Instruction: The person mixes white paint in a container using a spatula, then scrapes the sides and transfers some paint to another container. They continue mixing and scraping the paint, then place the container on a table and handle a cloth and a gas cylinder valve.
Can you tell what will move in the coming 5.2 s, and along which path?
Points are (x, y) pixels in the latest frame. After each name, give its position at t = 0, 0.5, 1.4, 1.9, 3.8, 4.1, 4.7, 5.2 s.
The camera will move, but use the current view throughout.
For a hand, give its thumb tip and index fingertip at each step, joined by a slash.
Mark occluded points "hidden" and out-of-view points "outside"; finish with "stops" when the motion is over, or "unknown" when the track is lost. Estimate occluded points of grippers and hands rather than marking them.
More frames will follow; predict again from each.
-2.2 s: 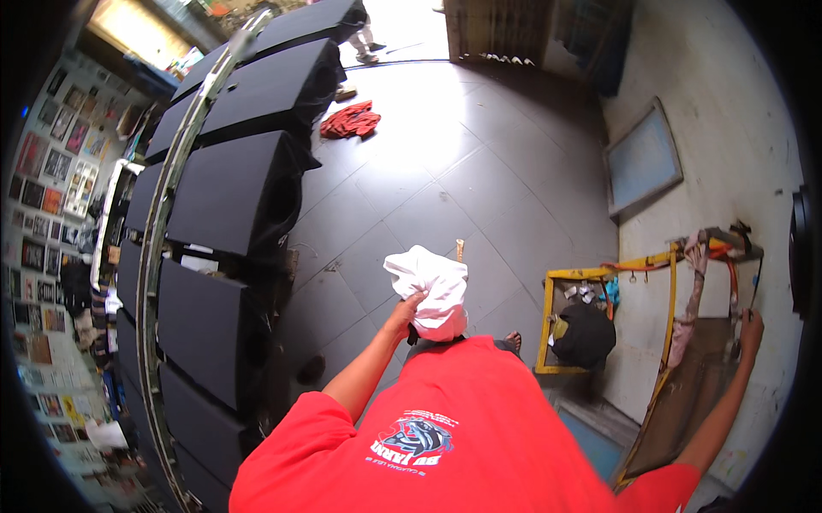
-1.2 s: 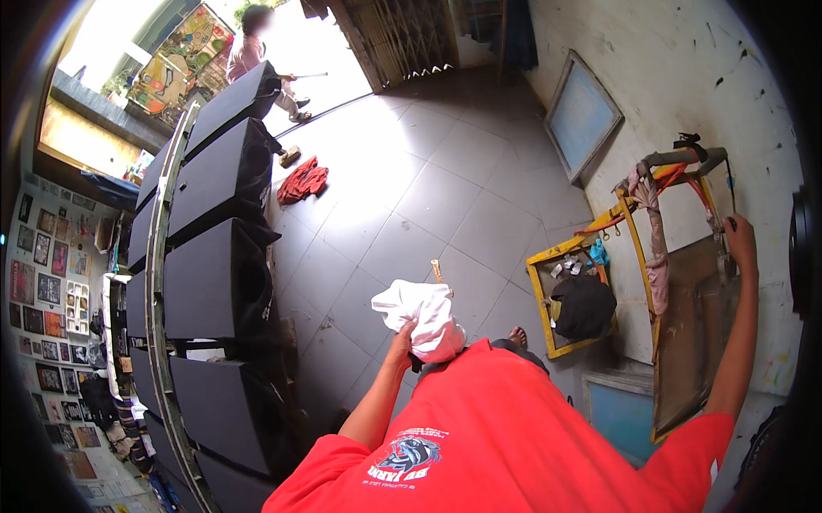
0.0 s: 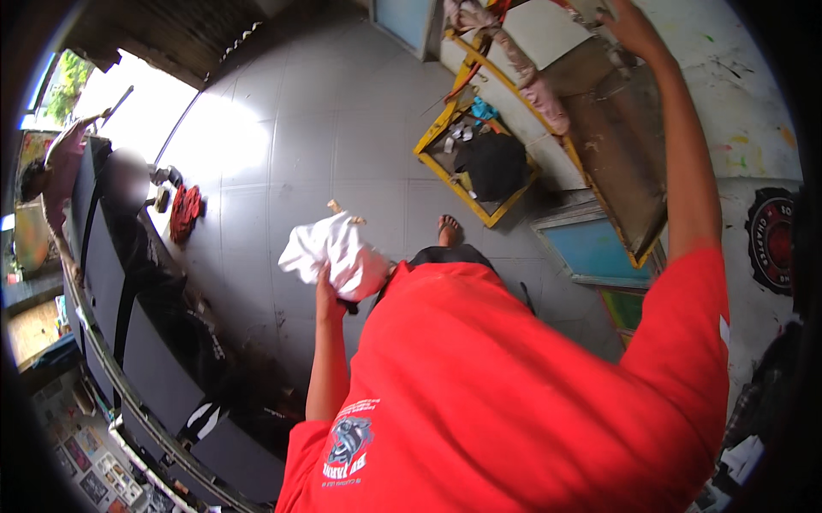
white cloth: (337, 255) (422, 202) (526, 203) (495, 154) (483, 171) stops
small black cloth: (348, 305) (401, 258) (489, 208) (441, 215) (349, 263) (313, 296) (288, 278) (245, 236)
left hand: (328, 263)/(340, 256) (408, 214)/(407, 208) (490, 203)/(487, 186) (445, 205)/(441, 197) (334, 255)/(336, 250) (295, 293)/(300, 287) (270, 272)/(276, 269) (230, 229)/(233, 229)
right hand: (606, 12)/outside (464, 204)/(462, 199) (575, 206)/(561, 199) (543, 238)/(538, 242) (398, 239)/(395, 226) (377, 220)/(375, 205) (350, 154)/(350, 141) (269, 81)/(272, 72)

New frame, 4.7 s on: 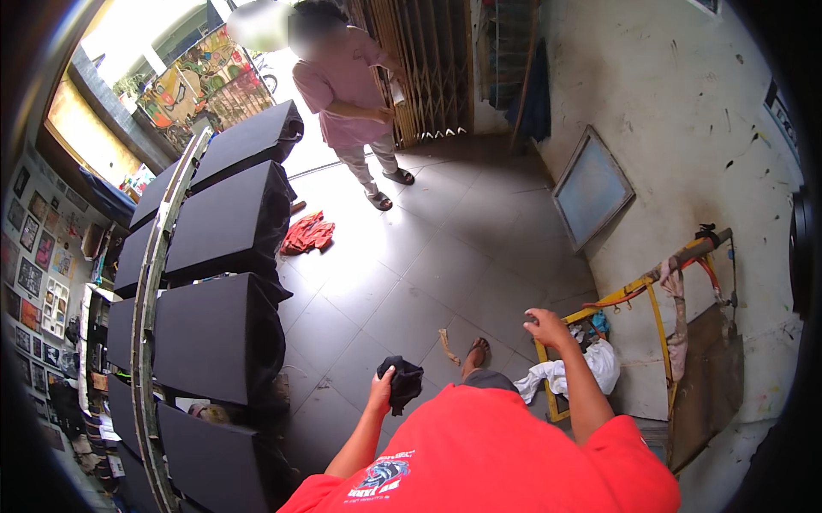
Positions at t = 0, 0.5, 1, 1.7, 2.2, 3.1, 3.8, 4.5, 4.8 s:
small black cloth: (402, 381) (392, 324) (444, 251) (464, 356) (469, 382) (448, 484) (467, 472) (566, 337) (568, 341)
rolled white paper torch: (396, 90) (396, 90) (396, 90) (413, 131) (462, 190) (606, 387) (631, 372) (633, 360) (636, 363)
left hand: (392, 367)/(395, 365) (384, 309)/(383, 310) (433, 235)/(442, 252) (407, 161)/(411, 153) (445, 213)/(445, 207) (583, 371)/(575, 362) (633, 372)/(625, 365) (633, 377)/(626, 363) (630, 387)/(622, 372)
right hand: (525, 325)/(527, 313) (509, 228)/(510, 219) (436, 262)/(447, 246) (453, 355)/(471, 358) (461, 384)/(479, 381) (440, 482)/(455, 487) (459, 465)/(472, 473) (545, 344)/(549, 320) (567, 350)/(558, 336)

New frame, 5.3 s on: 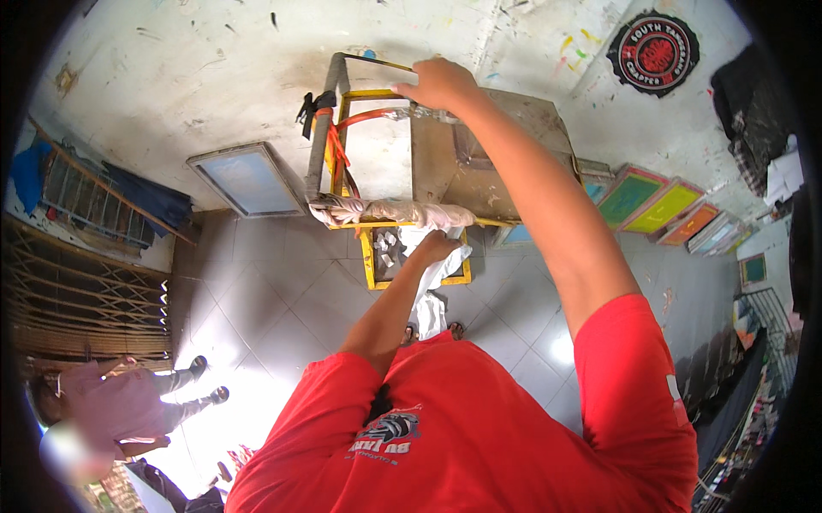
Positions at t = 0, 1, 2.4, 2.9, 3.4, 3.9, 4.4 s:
small black cloth: (380, 401) (389, 413) (453, 455) hidden hidden hidden hidden
rolled white paper torch: (433, 263) (442, 260) (461, 279) (472, 275) (476, 271) (478, 266) (482, 252)
left hand: (463, 243)/(442, 242) (464, 246)/(445, 247) (468, 280)/(450, 277) (474, 285)/(469, 283) (479, 276)/(476, 273) (479, 270)/(477, 266) (479, 260)/(477, 257)
right hand: (400, 91)/(421, 81) (409, 104)/(413, 86) (455, 332)/(456, 324) (470, 316)/(467, 306) (471, 309)/(469, 301) (472, 303)/(471, 294) (474, 302)/(478, 290)

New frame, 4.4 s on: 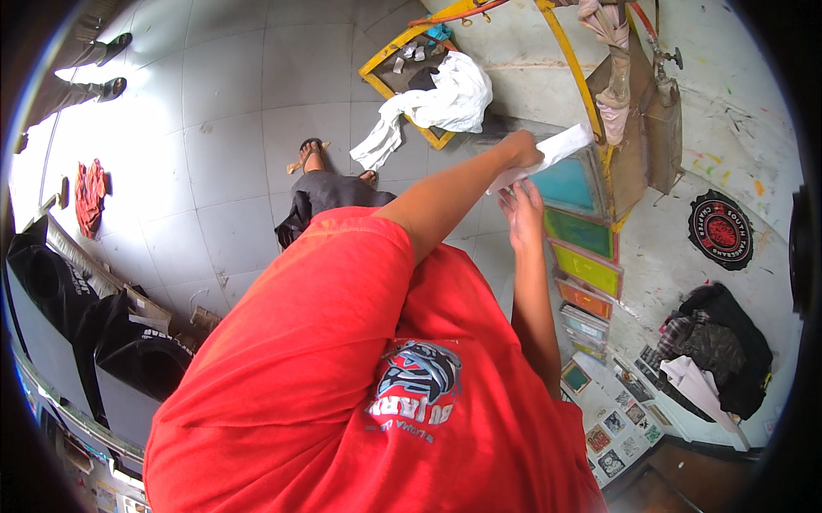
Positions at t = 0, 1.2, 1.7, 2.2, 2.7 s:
rolled white paper torch: (543, 155) (541, 140) (537, 138) (523, 129) (432, 111)
left hand: (538, 158)/(529, 151) (541, 143)/(530, 136) (538, 142)/(528, 134) (519, 134)/(508, 129) (429, 127)/(428, 130)
right hand: (516, 183)/(518, 176) (667, 49)/(672, 41) (665, 38)/(677, 58) (666, 51)/(671, 52) (700, 82)/(717, 72)

